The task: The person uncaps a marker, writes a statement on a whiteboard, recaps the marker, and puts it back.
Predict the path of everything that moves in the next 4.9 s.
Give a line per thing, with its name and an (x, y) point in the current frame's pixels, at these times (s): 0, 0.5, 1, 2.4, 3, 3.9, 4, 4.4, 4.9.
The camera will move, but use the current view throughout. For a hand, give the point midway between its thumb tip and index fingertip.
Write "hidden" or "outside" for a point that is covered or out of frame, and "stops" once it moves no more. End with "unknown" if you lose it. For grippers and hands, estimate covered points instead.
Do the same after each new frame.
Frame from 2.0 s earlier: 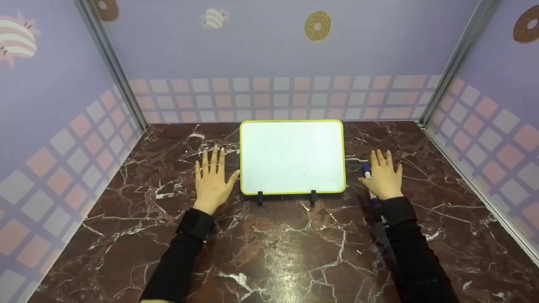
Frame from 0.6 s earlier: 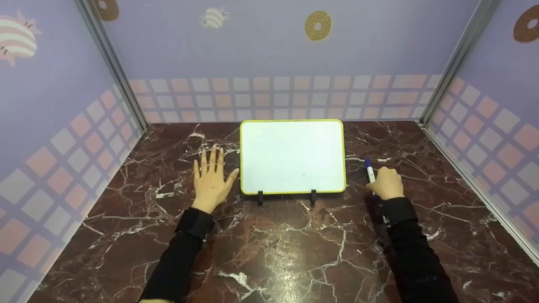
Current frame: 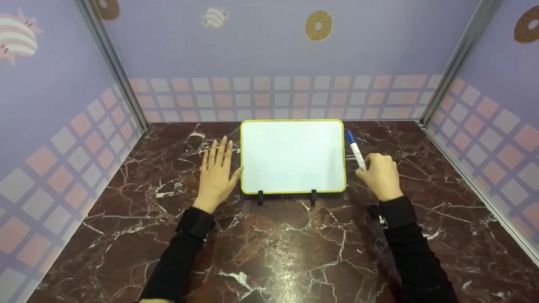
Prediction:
white marker with blue end: (358, 156) (311, 174) (291, 192) (297, 181) stops
blue marker cap: (349, 136) (296, 160) (274, 188) (271, 182) (233, 160) (209, 179) (209, 181) hidden hidden
left hand: (234, 152) (259, 163) (273, 184) (268, 179) (232, 157) (205, 176) (204, 178) (203, 181) (206, 177)
right hand: (359, 164) (321, 182) (302, 197) (312, 178) stops

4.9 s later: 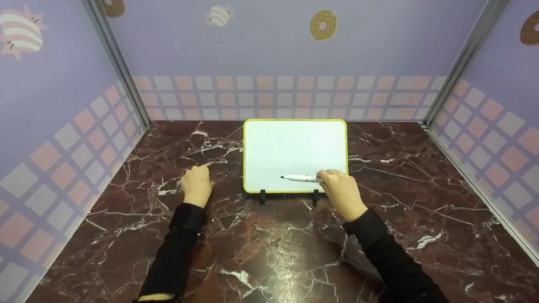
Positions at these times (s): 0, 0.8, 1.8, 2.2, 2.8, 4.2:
white marker with blue end: (303, 178) (294, 186) (296, 189) (298, 184) (302, 186) (309, 178)
left hand: (208, 176) (278, 178) (282, 188) (281, 183) (285, 185) (239, 163)
right hand: (316, 177) (307, 182) (299, 182) (301, 176) (294, 183) (312, 170)

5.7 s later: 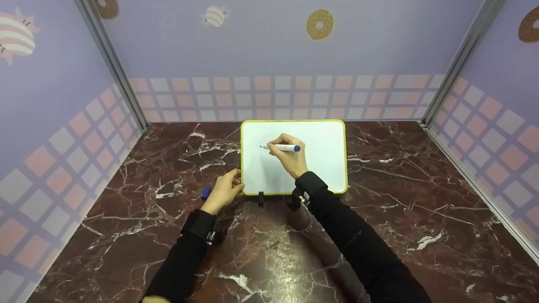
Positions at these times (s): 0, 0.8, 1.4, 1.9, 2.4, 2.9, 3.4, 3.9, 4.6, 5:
right hand: (267, 142) (261, 142) (263, 153) (265, 146) (267, 146) (267, 141) (270, 151) stops

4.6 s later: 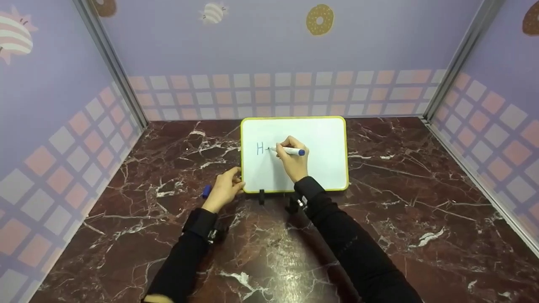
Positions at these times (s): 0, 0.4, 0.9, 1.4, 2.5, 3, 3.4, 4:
white marker with blue end: (287, 150) (283, 150) (289, 153) (290, 144) (296, 149) (295, 143) (296, 147) (303, 149)
right hand: (276, 144) (271, 145) (278, 146) (278, 138) (284, 143) (282, 136) (284, 142) (290, 144)

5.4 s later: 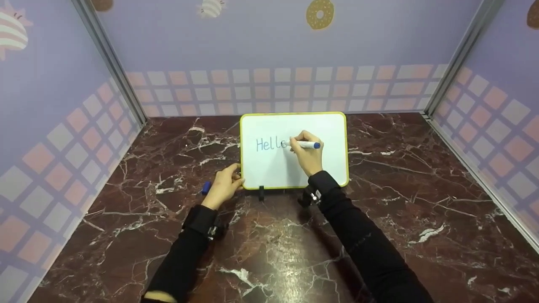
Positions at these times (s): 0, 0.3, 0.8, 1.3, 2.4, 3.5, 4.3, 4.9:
white marker with blue end: (302, 144) (309, 142) (318, 143) (319, 144) (323, 144) (329, 141) (329, 141) (334, 141)
right hand: (290, 139) (297, 137) (307, 138) (309, 139) (315, 140) (319, 136) (319, 136) (326, 136)

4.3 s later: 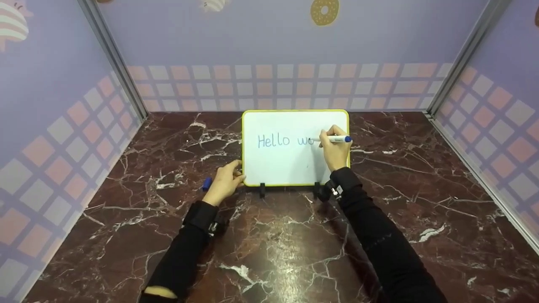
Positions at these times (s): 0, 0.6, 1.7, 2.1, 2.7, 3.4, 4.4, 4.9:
white marker with blue end: (331, 139) (337, 139) (341, 137) (345, 137) (345, 138) (353, 141) (354, 138) (354, 136)
right hand: (322, 134) (328, 134) (332, 132) (336, 130) (335, 131) (345, 136) (346, 133) (345, 129)

